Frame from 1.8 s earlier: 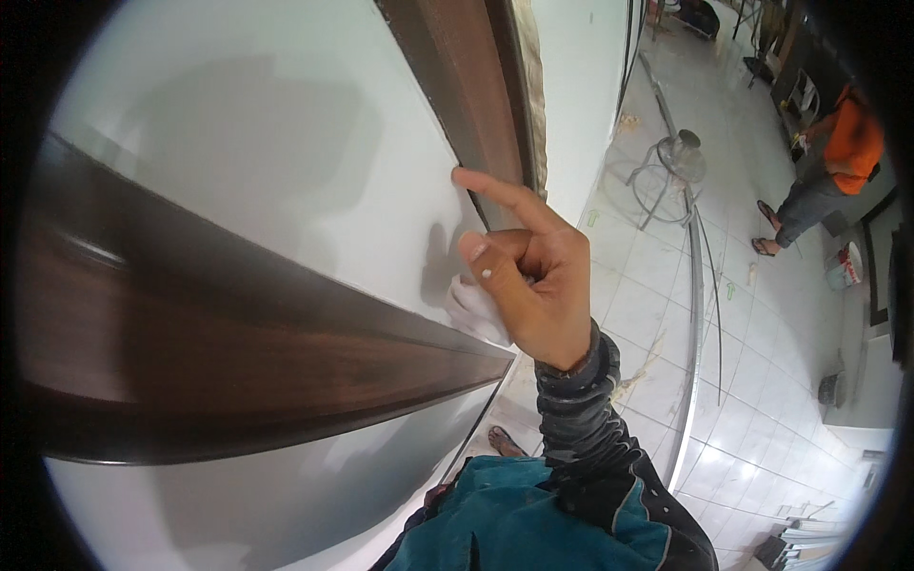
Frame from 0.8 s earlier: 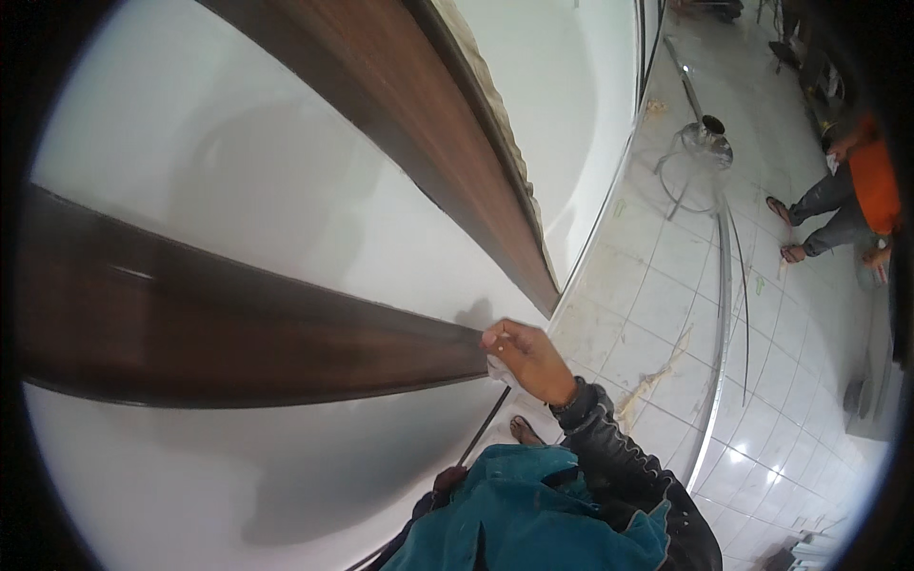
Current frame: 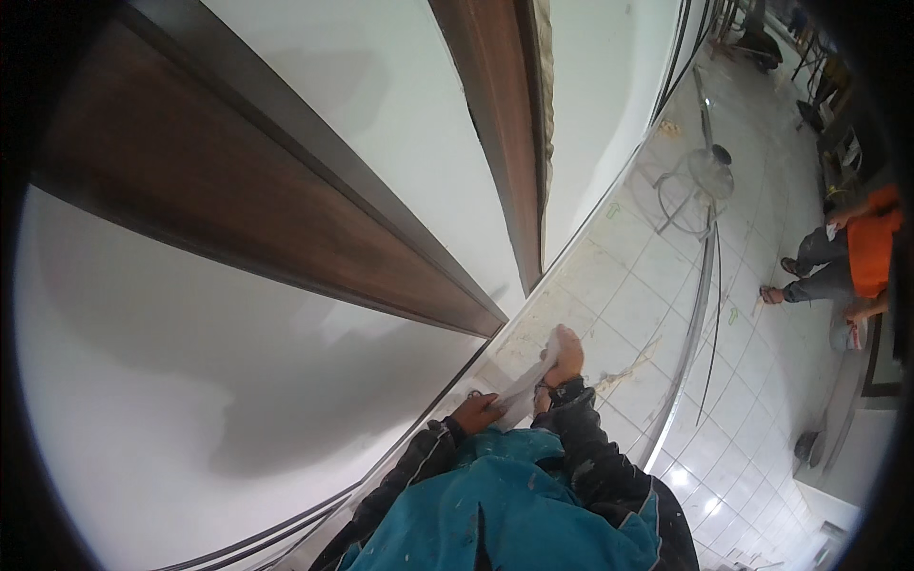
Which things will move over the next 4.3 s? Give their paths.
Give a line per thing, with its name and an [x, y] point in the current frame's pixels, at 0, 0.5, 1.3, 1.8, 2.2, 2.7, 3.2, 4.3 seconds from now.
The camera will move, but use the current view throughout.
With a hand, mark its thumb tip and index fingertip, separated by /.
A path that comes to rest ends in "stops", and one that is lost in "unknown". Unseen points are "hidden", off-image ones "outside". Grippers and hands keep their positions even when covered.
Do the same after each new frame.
white cloth rag: [526, 383] [530, 398] [507, 393] [472, 420] [481, 414] [480, 417] [484, 420] [523, 455]
left hand: [505, 409]/[502, 400] [477, 446]/[475, 440] [434, 409]/[438, 408] [419, 391]/[431, 390] [459, 400]/[464, 397] [477, 426]/[472, 421] [473, 431]/[475, 422] [508, 472]/[519, 462]
right hand: [549, 340]/[557, 328] [603, 338]/[599, 335] [590, 341]/[593, 333] [509, 420]/[507, 407] [507, 402]/[507, 397] [493, 403]/[499, 400] [490, 412]/[498, 409] [546, 434]/[525, 437]

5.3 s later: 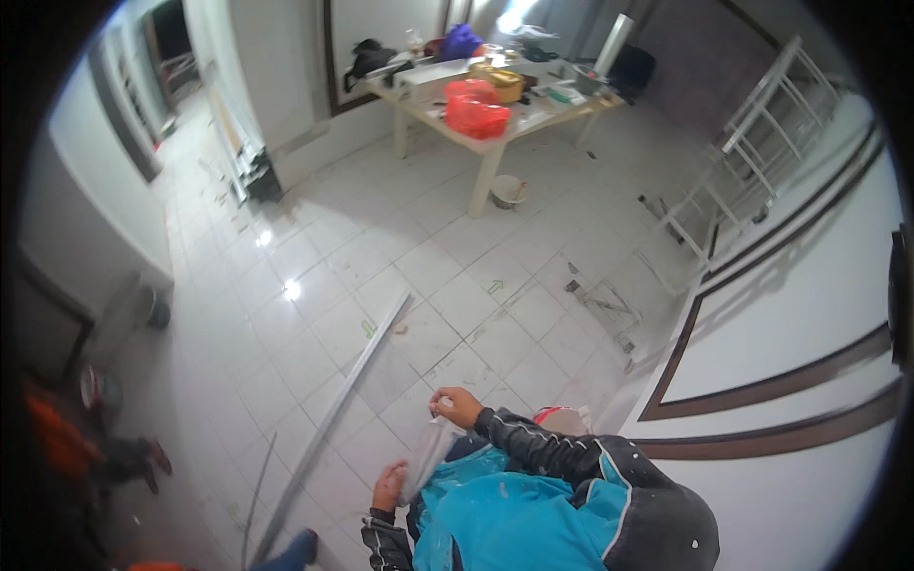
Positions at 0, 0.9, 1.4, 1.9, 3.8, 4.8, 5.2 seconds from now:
white cloth rag: [428, 457] [494, 297] [453, 236] [495, 265] [531, 363] outside outside
small dark scraper blade: hidden hidden hidden hidden [503, 398] outside outside
left hand: [404, 471]/[403, 462] [490, 299]/[475, 301] [454, 218]/[445, 245] [480, 258]/[497, 278] [526, 397]/[517, 402] outside outside
right hand: [430, 406]/[433, 403] [526, 255]/[522, 257] [541, 154]/[541, 156] [517, 127]/[518, 128] [508, 401]/[510, 404] outside outside

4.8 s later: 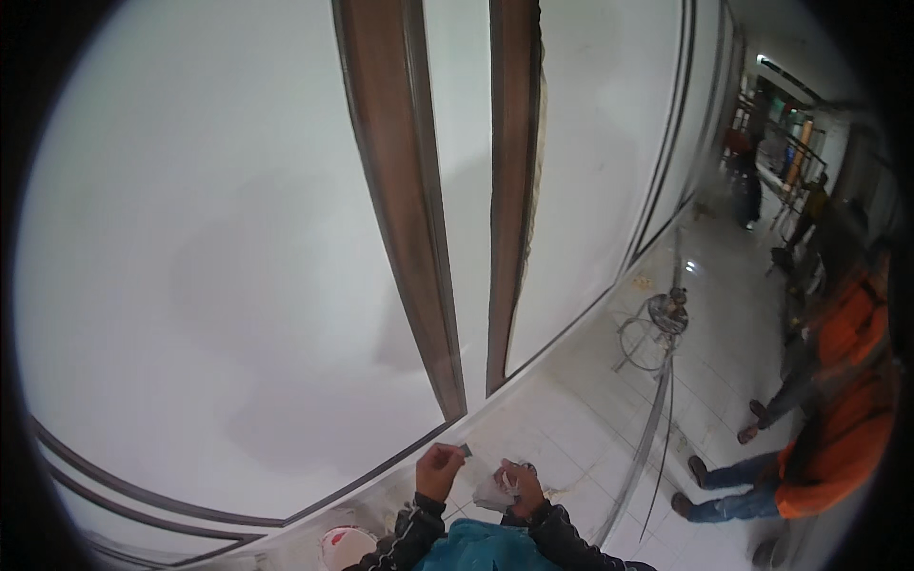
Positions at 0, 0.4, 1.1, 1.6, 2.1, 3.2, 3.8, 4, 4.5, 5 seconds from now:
white cloth rag: [496, 491] [536, 404] [537, 389] [542, 392] [529, 392] hidden hidden hidden hidden hidden
small dark scraper blade: [464, 451] [477, 347] [493, 190] [488, 108] [487, 34] outside outside stops
left hand: [460, 454]/[458, 452] [470, 352]/[468, 352] [491, 203]/[482, 191] [483, 126]/[478, 111] [486, 48]/[481, 35] outside outside stops
right hand: [505, 470]/[507, 481] [523, 381]/[521, 374] [529, 364]/[522, 358] [527, 366]/[520, 365] [515, 369]/[508, 365] [504, 360]/[501, 360] [507, 357]/[503, 360] [506, 358]/[502, 361] [501, 361]/[497, 361] [496, 367]/[491, 363]

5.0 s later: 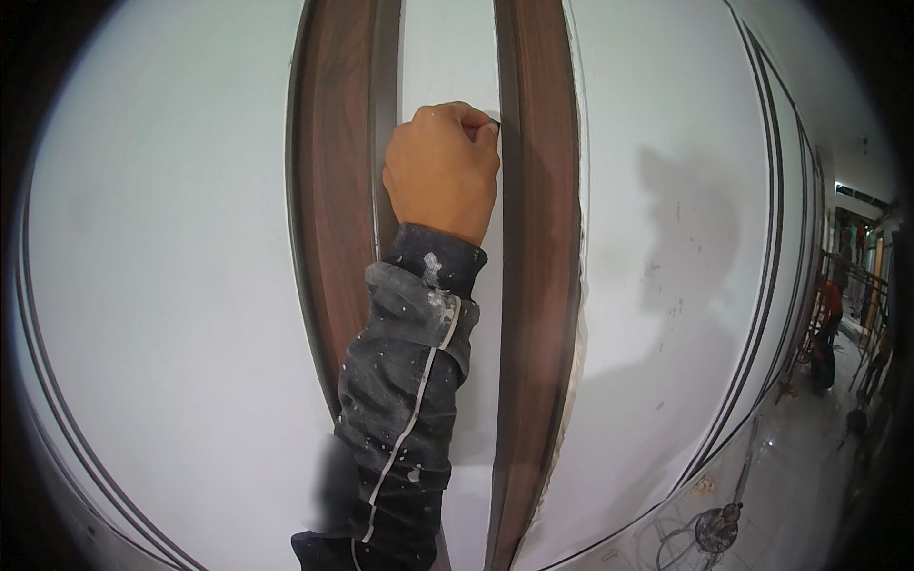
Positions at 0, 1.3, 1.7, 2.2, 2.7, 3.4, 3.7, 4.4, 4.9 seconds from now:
small dark scraper blade: [496, 123] [494, 130] [495, 137] [494, 143] [493, 138] [492, 140] [490, 136] [492, 146] [492, 154]
left hand: [489, 129]/[479, 129] [490, 137]/[476, 136] [490, 140]/[479, 138] [490, 147]/[478, 143] [496, 149]/[478, 140] [483, 139]/[469, 132] [485, 140]/[470, 134] [486, 146]/[470, 143] [490, 155]/[473, 150]
right hand: outside outside outside outside/[498, 570] outside/[504, 570] outside outside stops

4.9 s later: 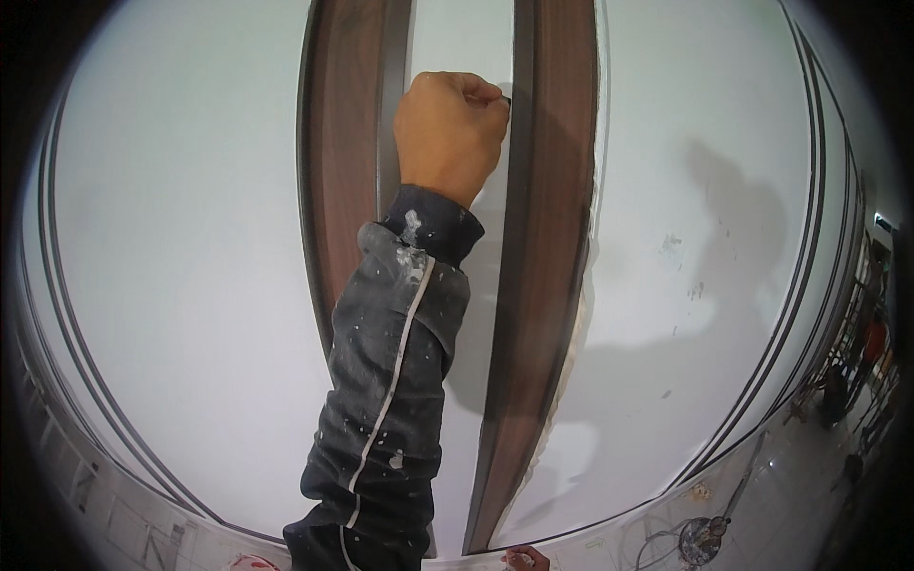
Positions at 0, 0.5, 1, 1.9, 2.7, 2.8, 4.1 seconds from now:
small dark scraper blade: [507, 100] [505, 110] [508, 120] [509, 133] [510, 155] [512, 157] [506, 188]
left hand: [503, 100]/[488, 95] [502, 113]/[488, 108] [505, 121]/[493, 114] [506, 130]/[493, 126] [504, 157]/[495, 154] [505, 158]/[496, 155] [498, 192]/[491, 186]

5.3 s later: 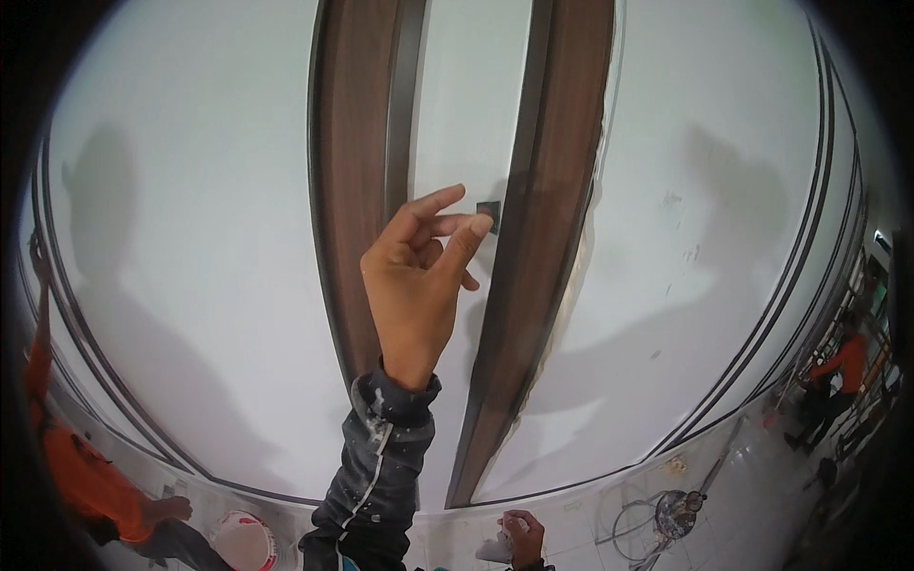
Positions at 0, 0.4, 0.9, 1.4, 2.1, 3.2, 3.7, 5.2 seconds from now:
white cloth rag: [496, 548] [522, 531] [503, 525] [457, 493] [495, 463] [465, 457] [462, 460] [477, 451]
small dark scraper blade: [488, 211] [518, 457] [507, 481] [492, 131] [504, 106] [474, 74] [456, 80] [477, 112]
left hand: [485, 221]/[462, 196] [521, 455]/[524, 440] [496, 474]/[501, 464] [489, 144]/[480, 135] [498, 111]/[487, 110] [467, 79]/[457, 78] [451, 85]/[443, 82] [468, 114]/[462, 114]
right hand: [512, 513]/[507, 512] [528, 488]/[516, 488] [514, 487]/[498, 494] [473, 459]/[463, 464] [503, 427]/[496, 439] [482, 422]/[470, 434] [471, 432]/[464, 435] [496, 420]/[480, 426]

